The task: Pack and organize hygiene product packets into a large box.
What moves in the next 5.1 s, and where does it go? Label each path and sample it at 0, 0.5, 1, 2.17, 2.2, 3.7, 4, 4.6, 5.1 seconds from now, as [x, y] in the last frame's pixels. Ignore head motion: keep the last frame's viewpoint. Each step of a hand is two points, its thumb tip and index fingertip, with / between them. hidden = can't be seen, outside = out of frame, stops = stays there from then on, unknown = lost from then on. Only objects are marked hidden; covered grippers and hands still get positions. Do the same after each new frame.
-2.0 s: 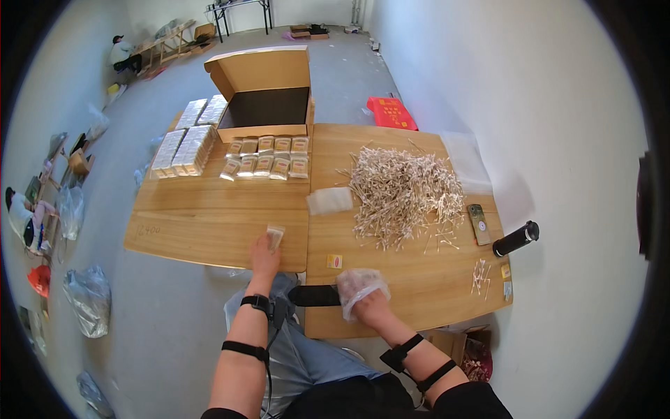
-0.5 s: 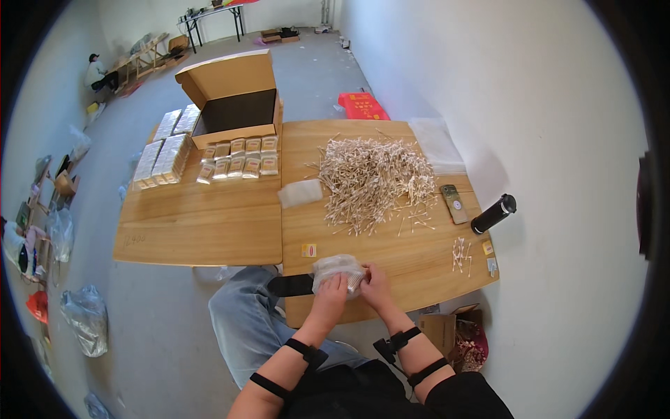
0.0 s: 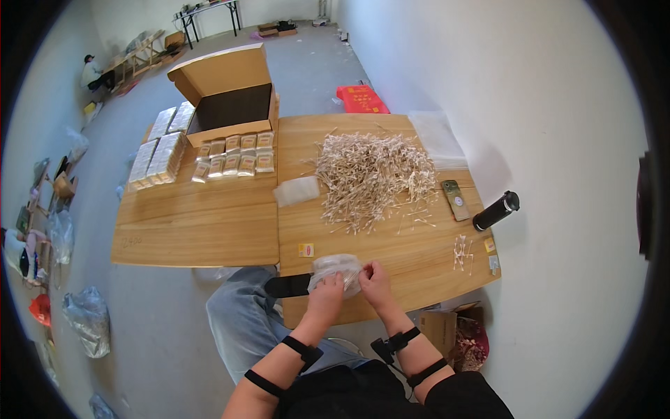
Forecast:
clear plastic bag: [335, 273] [334, 276] [342, 277] [345, 284] [343, 285] [359, 272] stops
left hand: [336, 290]/[337, 275] [347, 280]/[344, 278] [357, 289]/[356, 283] [333, 295]/[322, 278] [330, 295]/[315, 277] [344, 280]/[351, 287] [350, 289]/[357, 300] stops
right hand: [359, 271]/[363, 269] [356, 272]/[359, 271] [362, 276]/[366, 274] [369, 279]/[373, 275] [369, 279]/[373, 275] [344, 280]/[336, 269] [343, 285]/[335, 273] [348, 291]/[338, 275] [343, 287]/[336, 274]

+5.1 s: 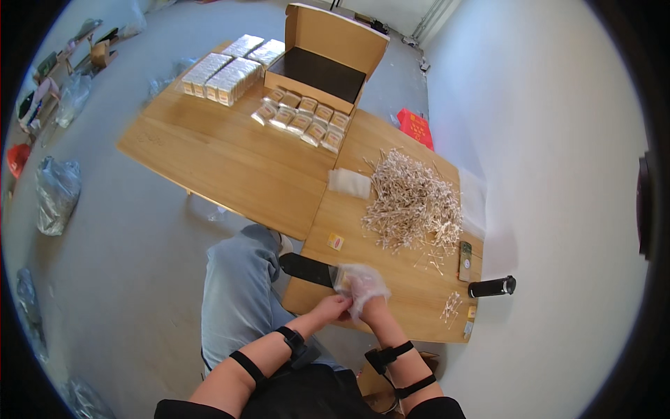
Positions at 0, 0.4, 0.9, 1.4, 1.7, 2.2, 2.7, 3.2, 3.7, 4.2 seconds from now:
cotton swab packet: [314, 133] [314, 133] [314, 133] [314, 133] [314, 133] [314, 133] [314, 133] [314, 133] [314, 133] [304, 196]
cotton swab packet: [333, 139] [333, 139] [333, 139] [333, 139] [325, 156] [318, 182] stops
cotton swab packet: [298, 124] [298, 124] [298, 124] [298, 124] [298, 124] [284, 144] [271, 164] [258, 184] stops
cotton swab packet: [264, 113] [264, 113] [264, 113] [264, 113] [264, 113] [264, 113] [245, 117] [229, 148] [230, 154] [230, 154]
cotton swab packet: [339, 120] [339, 120] [339, 120] [338, 123] [334, 133] [323, 152] stops
cotton swab packet: [323, 113] [323, 113] [323, 113] [321, 115] [316, 126] [309, 139] [301, 152] stops
cotton swab packet: [307, 106] [307, 106] [307, 106] [307, 106] [307, 106] [307, 106] [293, 119] [278, 147] stops
cotton swab packet: [275, 95] [275, 95] [275, 95] [275, 95] [275, 95] [275, 95] [264, 99] [249, 123] [246, 131] [246, 131]
left hand: [352, 298]/[352, 309] [324, 255]/[316, 268] [319, 152]/[320, 142] [338, 134]/[336, 120] [331, 147]/[329, 132] [311, 145]/[313, 131] [290, 114]/[284, 107] [277, 140]/[270, 132] [294, 164]/[278, 150] [301, 193]/[288, 184]
right hand: [350, 291]/[350, 276] [385, 301]/[382, 297] [394, 292]/[405, 280] [394, 297]/[405, 284] [394, 295]/[405, 282] [395, 292]/[406, 281] [397, 296]/[407, 283] [395, 295]/[406, 281] [395, 288]/[406, 276] [398, 282]/[409, 274]

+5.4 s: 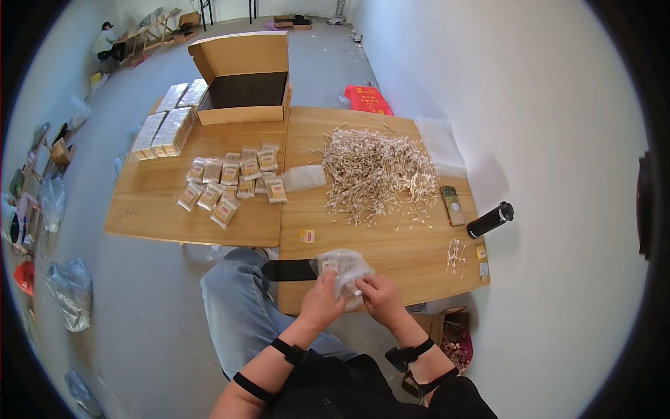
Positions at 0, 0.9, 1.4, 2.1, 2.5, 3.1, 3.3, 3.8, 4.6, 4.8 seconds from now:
cotton swab packet: [275, 190] [275, 190] [275, 190] [275, 191] [289, 198] [350, 277] hidden hidden hidden hidden
left hand: [341, 289]/[336, 273] [360, 284]/[357, 273] [328, 271]/[319, 256] [288, 209]/[282, 199] [288, 215]/[280, 206] [336, 289]/[343, 280] [348, 289]/[351, 284] [351, 288]/[350, 284] [347, 285]/[351, 277] [341, 283]/[344, 275]
right hand: [364, 292]/[358, 283] [340, 287]/[338, 274] [332, 282]/[328, 263] [366, 291]/[363, 287] [365, 288]/[376, 275] [360, 275]/[361, 269] [356, 272]/[357, 266] [358, 276]/[359, 269] [356, 286]/[359, 271] [356, 285]/[357, 272]

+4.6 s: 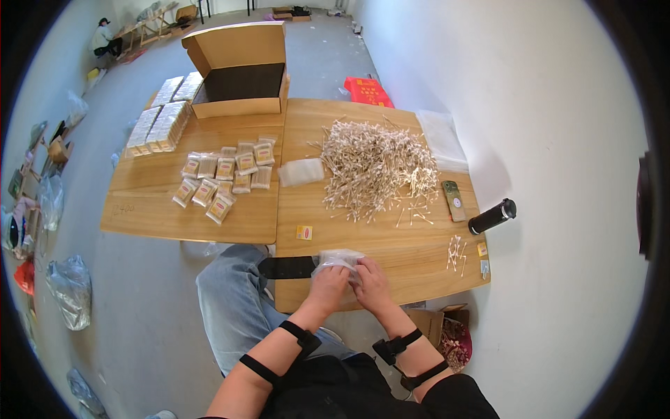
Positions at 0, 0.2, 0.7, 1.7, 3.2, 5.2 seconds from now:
cotton swab packet: [219, 208] [219, 208] [219, 208] [246, 205] [350, 267] hidden
left hand: [343, 283]/[347, 274] [337, 281]/[340, 272] [341, 281]/[344, 272] [243, 215]/[236, 211] [354, 283]/[359, 271] [205, 205]/[203, 194]
right hand: [353, 283]/[355, 268] [353, 282]/[353, 269] [355, 277]/[354, 261] [363, 275]/[368, 271] [362, 274]/[368, 267] [375, 284]/[380, 267]

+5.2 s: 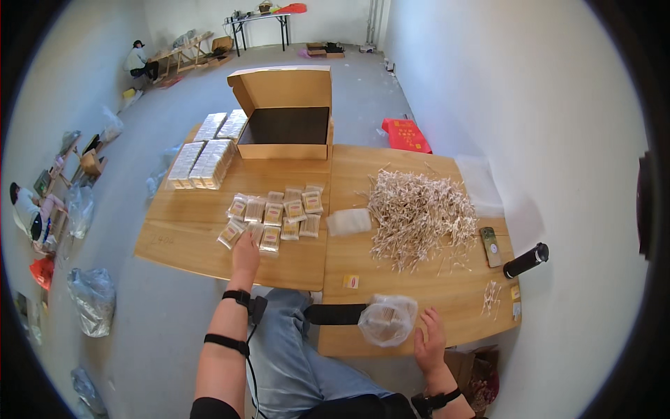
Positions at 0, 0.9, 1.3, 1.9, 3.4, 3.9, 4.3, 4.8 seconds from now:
clear plastic bag: [387, 319] [389, 314] [392, 309] [394, 310] [399, 312] [394, 310] [398, 318] [398, 317]
cotton swab packet: [253, 235] [377, 325] hidden hidden hidden hidden hidden hidden
left hand: [252, 245]/[250, 234] [365, 318]/[361, 308] [388, 326]/[388, 313] [397, 332]/[395, 319] [395, 319]/[390, 303] [398, 337]/[402, 320] [300, 262]/[293, 249] [285, 255]/[275, 245]
right hand: [417, 330]/[423, 315] [383, 334]/[377, 318] [386, 331]/[387, 319] [389, 325]/[387, 314] [395, 326]/[395, 308] [389, 326]/[391, 304] [408, 337]/[404, 323] [424, 335]/[419, 329]

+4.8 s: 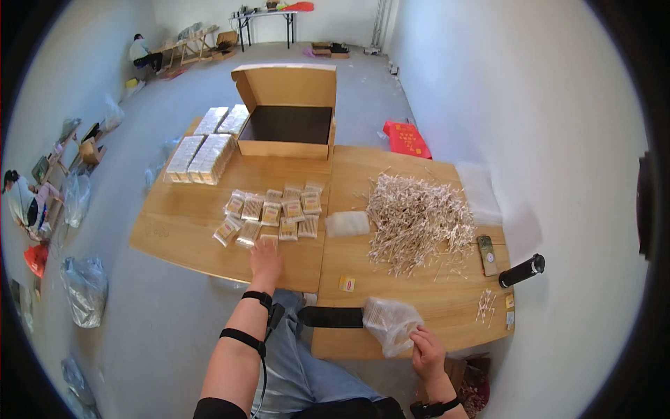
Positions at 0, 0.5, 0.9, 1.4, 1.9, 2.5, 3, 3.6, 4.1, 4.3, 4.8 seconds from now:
cotton swab packet: [268, 241] [294, 271] [404, 348] [404, 336] hidden hidden hidden hidden hidden hidden hidden
cotton swab packet: [248, 235] [248, 235] [248, 235] [248, 235] [248, 235] [248, 235] [248, 235] [247, 240] [390, 345] [424, 337] [398, 320]
left hand: [279, 256]/[269, 245] [291, 274]/[288, 263] [381, 351]/[384, 336] [384, 340]/[380, 316] [390, 341]/[389, 316] [394, 343]/[394, 317] [289, 259]/[283, 252] [257, 244]/[252, 236] [379, 349]/[382, 337] [383, 342]/[374, 320] [389, 334]/[394, 316]
right hand: [417, 342]/[412, 336] [419, 340]/[420, 331] [399, 355]/[398, 342] [407, 340]/[405, 328] [385, 333]/[385, 316] [388, 315]/[385, 312] [404, 331]/[402, 326] [417, 330]/[417, 327] [394, 351]/[394, 340] [419, 344]/[422, 336] [400, 325]/[399, 313]

